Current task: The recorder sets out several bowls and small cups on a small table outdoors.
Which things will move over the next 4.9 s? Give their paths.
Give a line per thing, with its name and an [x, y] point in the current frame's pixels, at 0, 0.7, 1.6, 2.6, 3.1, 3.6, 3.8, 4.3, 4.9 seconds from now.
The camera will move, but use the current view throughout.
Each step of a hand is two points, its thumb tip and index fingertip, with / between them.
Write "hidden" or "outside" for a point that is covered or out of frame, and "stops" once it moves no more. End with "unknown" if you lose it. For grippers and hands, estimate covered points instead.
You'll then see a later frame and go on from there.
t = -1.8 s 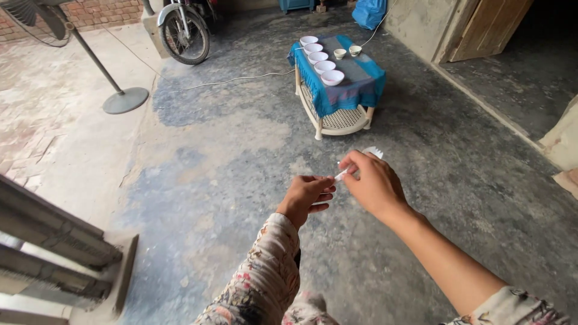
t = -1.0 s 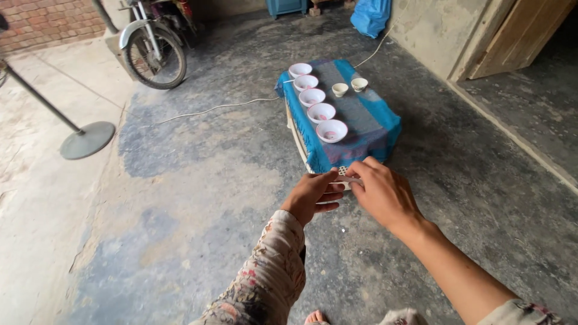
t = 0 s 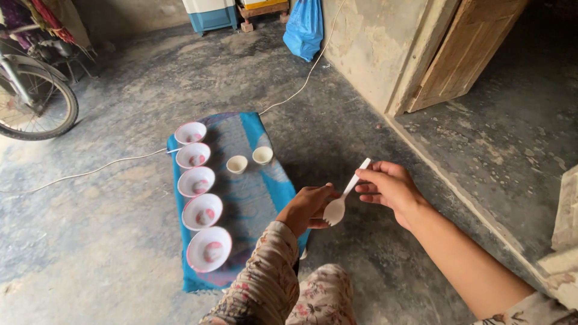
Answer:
white plastic spork: [347, 191] [306, 70] [165, 30] [32, 139] [24, 215] [53, 243] [60, 246] [62, 252] [72, 250]
left hand: [330, 185]/[340, 196] [303, 90]/[308, 97] [167, 102]/[175, 104] [104, 199]/[110, 204] [115, 231]/[120, 238] [118, 247]/[134, 259] [117, 249]/[132, 262] [117, 246]/[133, 258] [113, 248]/[127, 254]
right hand: [359, 173]/[359, 176] [310, 74]/[312, 77] [157, 78]/[160, 83] [43, 170]/[40, 176] [32, 239]/[30, 246] [54, 267]/[53, 273] [67, 271]/[67, 276] [61, 281]/[62, 285] [76, 269]/[70, 279]

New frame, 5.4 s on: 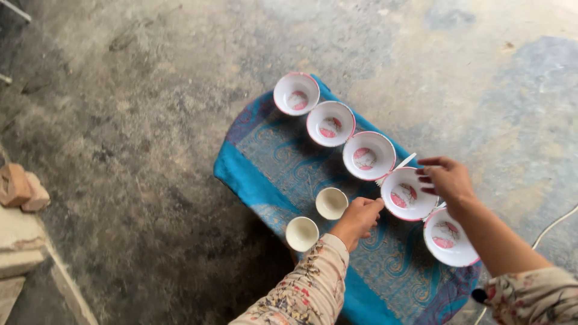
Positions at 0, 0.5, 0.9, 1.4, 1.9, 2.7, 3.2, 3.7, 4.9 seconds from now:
left hand: [382, 200]/[377, 205] [378, 192]/[374, 198] [314, 186]/[301, 170] [138, 147]/[138, 136] [90, 56]/[99, 62] outside outside outside outside
right hand: [429, 169]/[421, 163] [396, 204]/[385, 196] [342, 193]/[339, 177] [159, 150]/[161, 138] [71, 47]/[82, 41] outside outside outside outside

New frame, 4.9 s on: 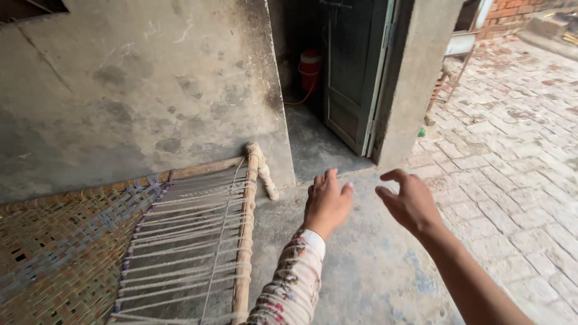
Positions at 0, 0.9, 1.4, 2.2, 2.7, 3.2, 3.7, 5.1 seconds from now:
left hand: [349, 185]/[332, 170] [340, 64]/[329, 62] [328, 42]/[316, 44] [242, 29]/[229, 32] [151, 26]/[135, 31] [13, 27]/outside outside outside
right hand: [375, 191]/[382, 180] [340, 50]/[342, 48] [326, 29]/[325, 29] [245, 21]/[239, 22] [154, 17]/[149, 20] [22, 19]/[15, 18] outside outside

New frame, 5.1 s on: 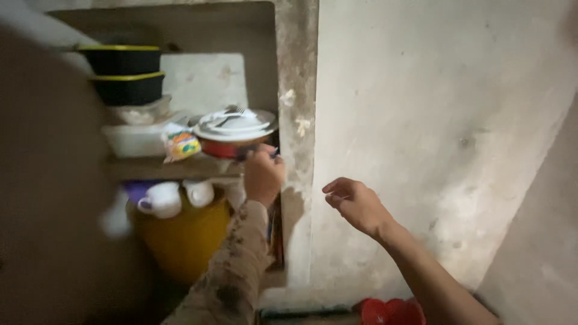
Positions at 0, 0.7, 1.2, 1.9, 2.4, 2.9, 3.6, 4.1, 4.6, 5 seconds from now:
white plastic spork: [244, 117] [244, 117] [246, 81] [257, 83] [259, 66] [384, 190] hidden hidden hidden hidden
left hand: [279, 157]/[275, 151] [229, 83]/[224, 75] [242, 89]/[240, 89] [252, 87]/[247, 83] [273, 92]/[265, 91] [364, 201]/[363, 186] unknown
right hand: [330, 197]/[326, 192] [289, 135]/[289, 134] [288, 141]/[290, 139] [294, 142]/[296, 142] [306, 142]/[305, 143] [396, 174]/[390, 181] unknown

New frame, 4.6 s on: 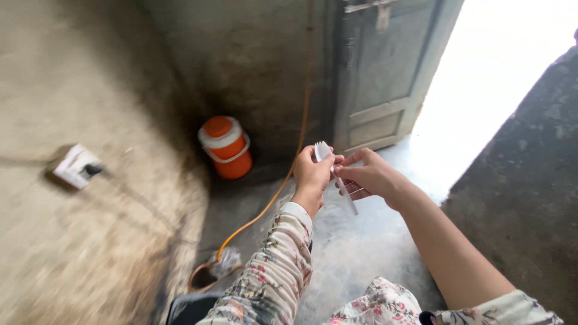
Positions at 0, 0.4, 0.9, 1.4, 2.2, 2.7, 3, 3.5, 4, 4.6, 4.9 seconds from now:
white plastic spork: [336, 176] [414, 98] [493, 51] [544, 43] outside outside outside outside hidden hidden hidden
left hand: [329, 156]/[328, 150] [401, 80]/[397, 87] [477, 27]/[476, 43] [522, 41]/[519, 50] outside outside outside outside unknown
right hand: [337, 166]/[345, 168] [412, 90]/[415, 105] [495, 47]/[494, 61] outside/[577, 41] outside outside outside outside unknown

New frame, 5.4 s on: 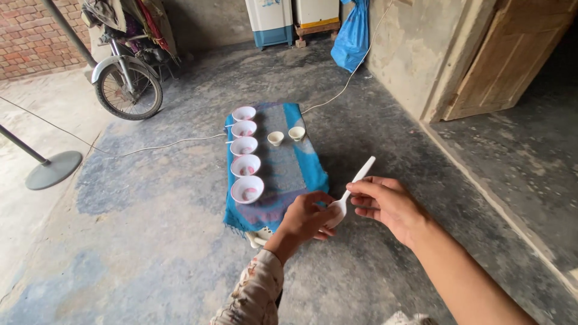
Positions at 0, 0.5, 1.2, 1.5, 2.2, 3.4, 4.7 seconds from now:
white plastic spork: [349, 191] [340, 127] [328, 63] [291, 57] [212, 63] [129, 112] [94, 214]
left hand: [339, 208]/[337, 206] [335, 137]/[332, 137] [325, 64]/[324, 73] [290, 56]/[288, 65] [215, 58]/[215, 66] [151, 97]/[149, 103] [159, 172]/[157, 178]
right hand: [352, 187]/[352, 190] [396, 90]/[397, 95] [342, 50]/[342, 55] [297, 46]/[296, 51] [203, 56]/[204, 61] [108, 101]/[109, 107] [56, 209]/[62, 214]

